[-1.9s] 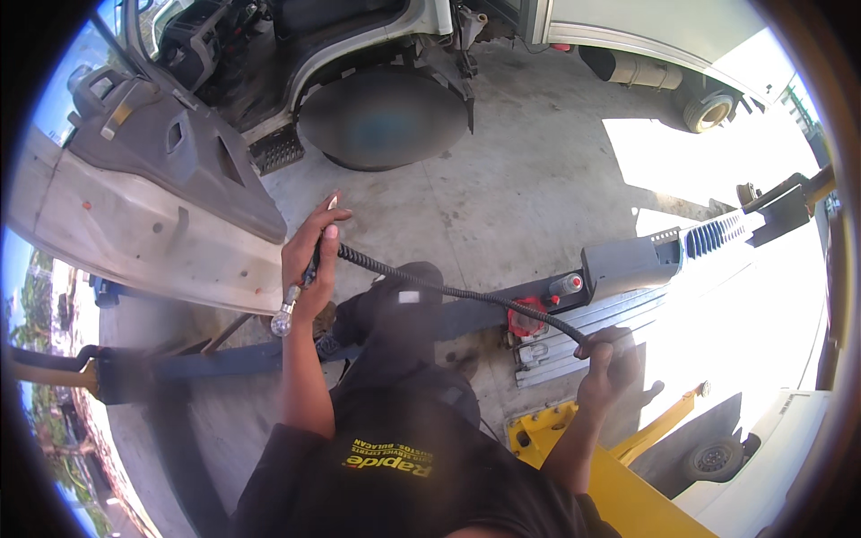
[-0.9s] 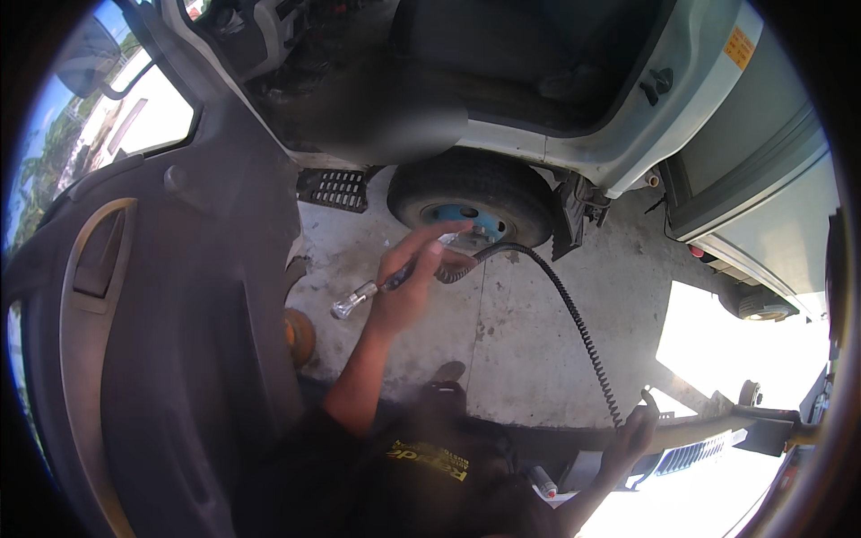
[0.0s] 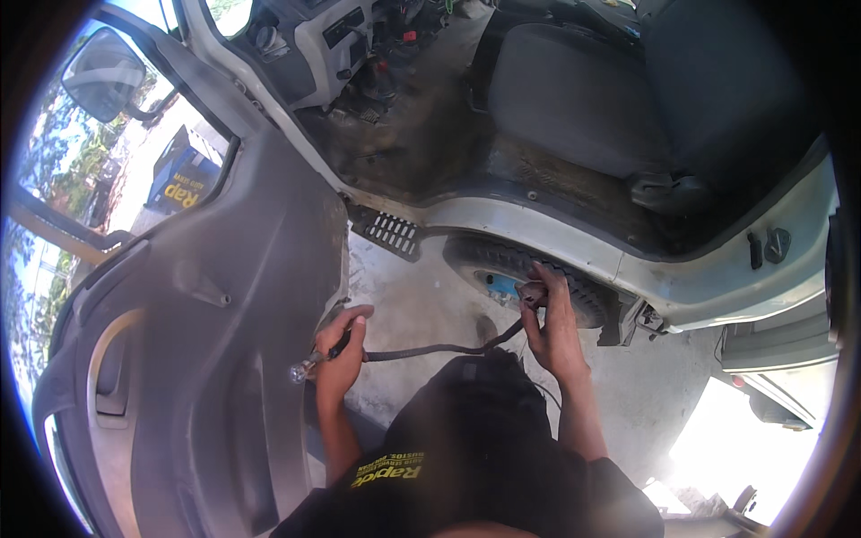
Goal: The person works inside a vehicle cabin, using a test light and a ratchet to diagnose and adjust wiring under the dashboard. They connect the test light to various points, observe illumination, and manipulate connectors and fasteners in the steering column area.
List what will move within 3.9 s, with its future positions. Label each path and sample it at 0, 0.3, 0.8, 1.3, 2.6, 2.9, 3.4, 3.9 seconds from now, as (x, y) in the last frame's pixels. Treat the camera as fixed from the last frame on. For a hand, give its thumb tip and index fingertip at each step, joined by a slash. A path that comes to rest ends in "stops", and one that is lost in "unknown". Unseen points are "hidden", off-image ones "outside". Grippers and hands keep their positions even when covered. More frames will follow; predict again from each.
test light with bulb and coiled cord: (336, 348) (328, 275) (318, 210) (298, 197) (294, 191) (302, 177) (330, 158) (376, 139)
left hand: (361, 317)/(368, 308) (354, 247)/(357, 243) (337, 205)/(340, 204) (324, 180)/(329, 176) (319, 181)/(324, 180) (317, 180)/(323, 180) (337, 179)/(341, 177) (370, 168)/(376, 164)
right hand: (527, 309)/(538, 265) (482, 203)/(477, 184) (422, 78)/(423, 90) (416, 36)/(414, 53) (457, 38)/(464, 31) (452, 37)/(457, 30) (446, 29)/(455, 37) (452, 19)/(454, 12)

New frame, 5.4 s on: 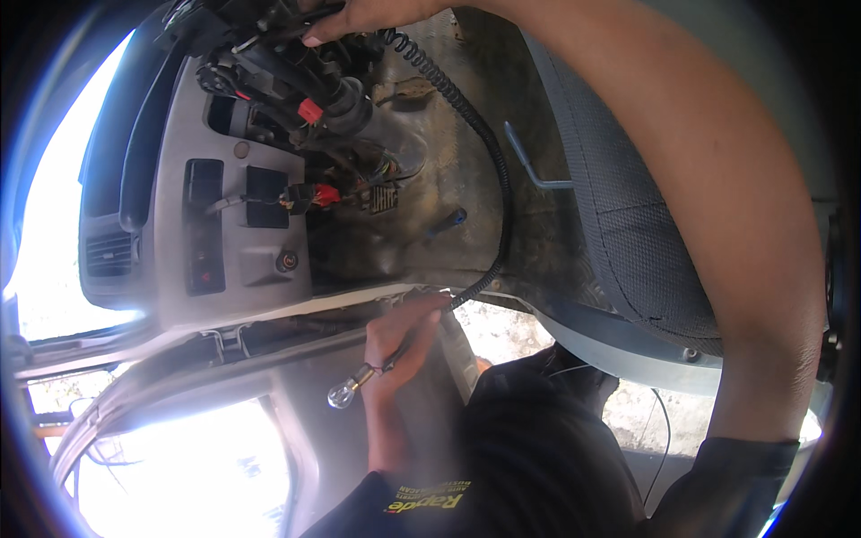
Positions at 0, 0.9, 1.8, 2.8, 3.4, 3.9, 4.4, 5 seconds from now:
test light with bulb and coiled cord: (394, 355) (387, 354) (341, 375) (235, 133) (233, 134) (241, 124) (233, 139) (200, 171)
left hand: (430, 313)/(438, 296) (422, 311)/(427, 292) (317, 346)/(325, 301) (227, 94)/(229, 89) (222, 97)/(230, 90) (213, 100)/(219, 96) (226, 101)/(229, 99) (210, 110)/(206, 99)
right hand: (320, 39)/(322, 9) (326, 38)/(341, 6) (386, 342)/(357, 327) (280, 90)/(306, 85) (286, 119)/(305, 115) outside (318, 50)/(346, 16) (333, 57)/(354, 18)

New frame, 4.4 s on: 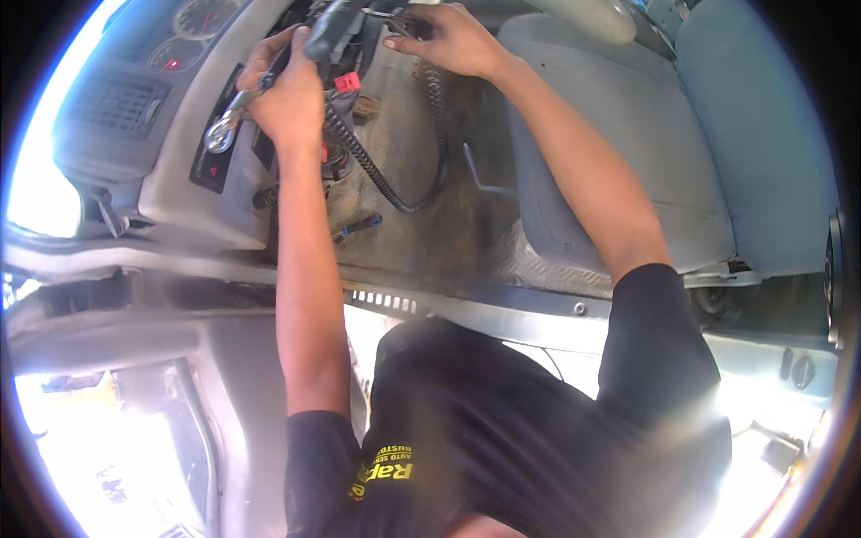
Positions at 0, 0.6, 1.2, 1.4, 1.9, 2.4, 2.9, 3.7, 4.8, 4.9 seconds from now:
test light with bulb and coiled cord: (274, 69) (242, 76) (268, 75) (280, 71) (284, 55) (280, 56) (288, 62) (301, 45) (308, 64) (309, 62)
left hand: (302, 35)/(298, 35) (296, 32)/(290, 22) (304, 35)/(298, 33) (305, 27)/(302, 31) (305, 21)/(310, 25) (306, 20)/(312, 22) (308, 26)/(315, 26) (317, 11)/(316, 14) (319, 32)/(323, 31) (319, 32)/(322, 30)
right hand: (388, 43)/(405, 30) (383, 52)/(402, 33) (400, 49)/(413, 32) (394, 43)/(413, 33) (405, 44)/(416, 33) (406, 43)/(414, 30) (401, 46)/(416, 35) (402, 46)/(423, 39) stops

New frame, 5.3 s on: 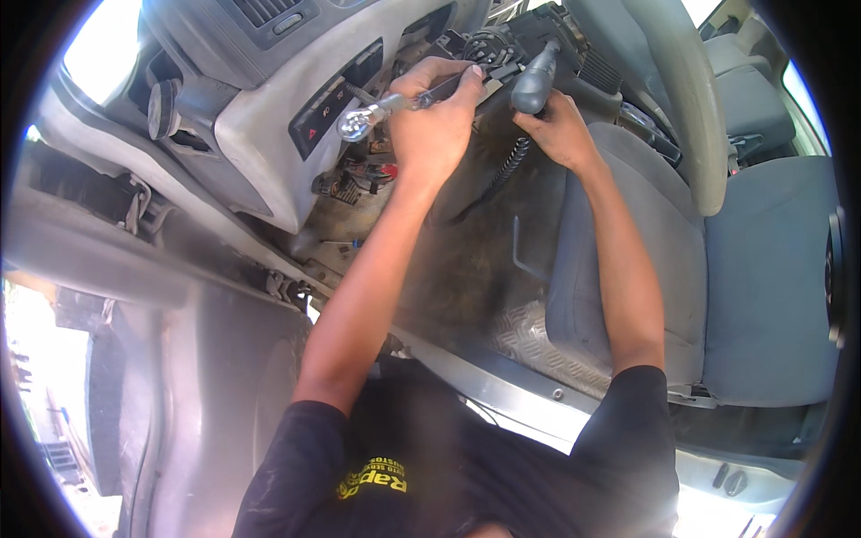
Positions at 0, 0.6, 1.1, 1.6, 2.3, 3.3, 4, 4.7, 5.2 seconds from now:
test light with bulb and coiled cord: (436, 93) (446, 98) (451, 95) (413, 150) (385, 267) (376, 279) (375, 218) (389, 107) (389, 207)
left hand: (478, 72)/(472, 69) (478, 71)/(475, 73) (490, 63)/(485, 64) (465, 105)/(466, 106) (420, 236)/(420, 236) (416, 252)/(416, 247) (428, 175)/(421, 176) (452, 75)/(441, 76) (445, 190)/(440, 168)
right hand: (514, 107)/(528, 108) (512, 109)/(528, 110) (512, 110)/(527, 110) (554, 91)/(548, 82) (563, 30)/(528, 24) (549, 31)/(517, 23) (540, 36)/(526, 35) (521, 52)/(527, 48) (518, 78)/(527, 72)

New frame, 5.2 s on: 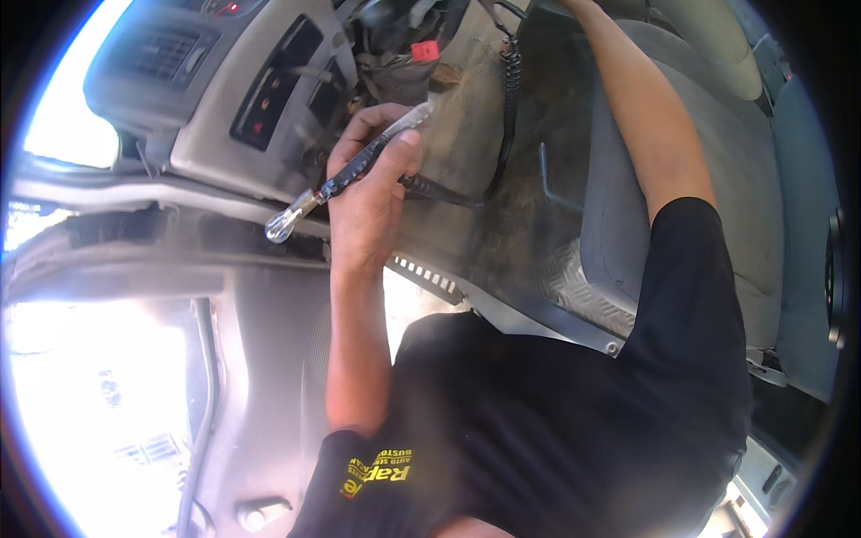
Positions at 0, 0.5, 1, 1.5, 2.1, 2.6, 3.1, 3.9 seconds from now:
test light with bulb and coiled cord: (357, 167) (343, 241) (401, 224) (395, 188) (371, 250) (371, 253) (372, 257) (387, 255)
left hand: (408, 134)/(407, 112) (385, 226)/(393, 209) (419, 213)/(423, 199) (394, 221)/(405, 183) (320, 250)/(329, 214) (317, 261)/(326, 220) (316, 264)/(330, 222) (330, 258)/(341, 214)
right hand: outside (585, 24)/(594, 15) (434, 258)/(430, 211) (434, 227)/(443, 227) (402, 281)/(423, 274) (406, 280)/(426, 273) (412, 280)/(424, 283) (417, 277)/(435, 280)

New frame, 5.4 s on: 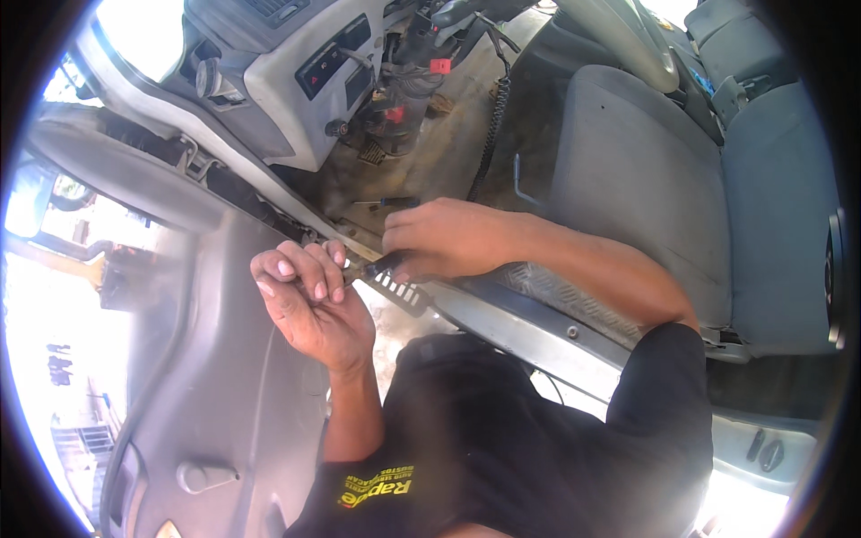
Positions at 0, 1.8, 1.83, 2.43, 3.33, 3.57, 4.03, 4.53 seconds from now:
test light with bulb and coiled cord: (381, 265) (461, 76) (462, 70) (448, 83) (456, 85) (457, 106) (490, 87) (482, 101)
red wiring connector: (440, 66) (440, 66) (440, 66) (440, 66) (411, 85) (411, 78) (407, 75) (419, 66)
left hand: (259, 280)/(291, 272) (236, 374)/(236, 364) (235, 374)/(235, 365) (419, 109)/(435, 109) (433, 91)/(442, 88) (432, 88)/(439, 83) (431, 92)/(437, 84) (428, 79)/(437, 77)
right hand: (402, 282)/(394, 253) (459, 83)/(461, 66) (459, 82)/(460, 62) (443, 97)/(443, 76) (438, 112)/(446, 94) (442, 110)/(445, 94) (452, 79)/(457, 78) (455, 95)/(456, 82)

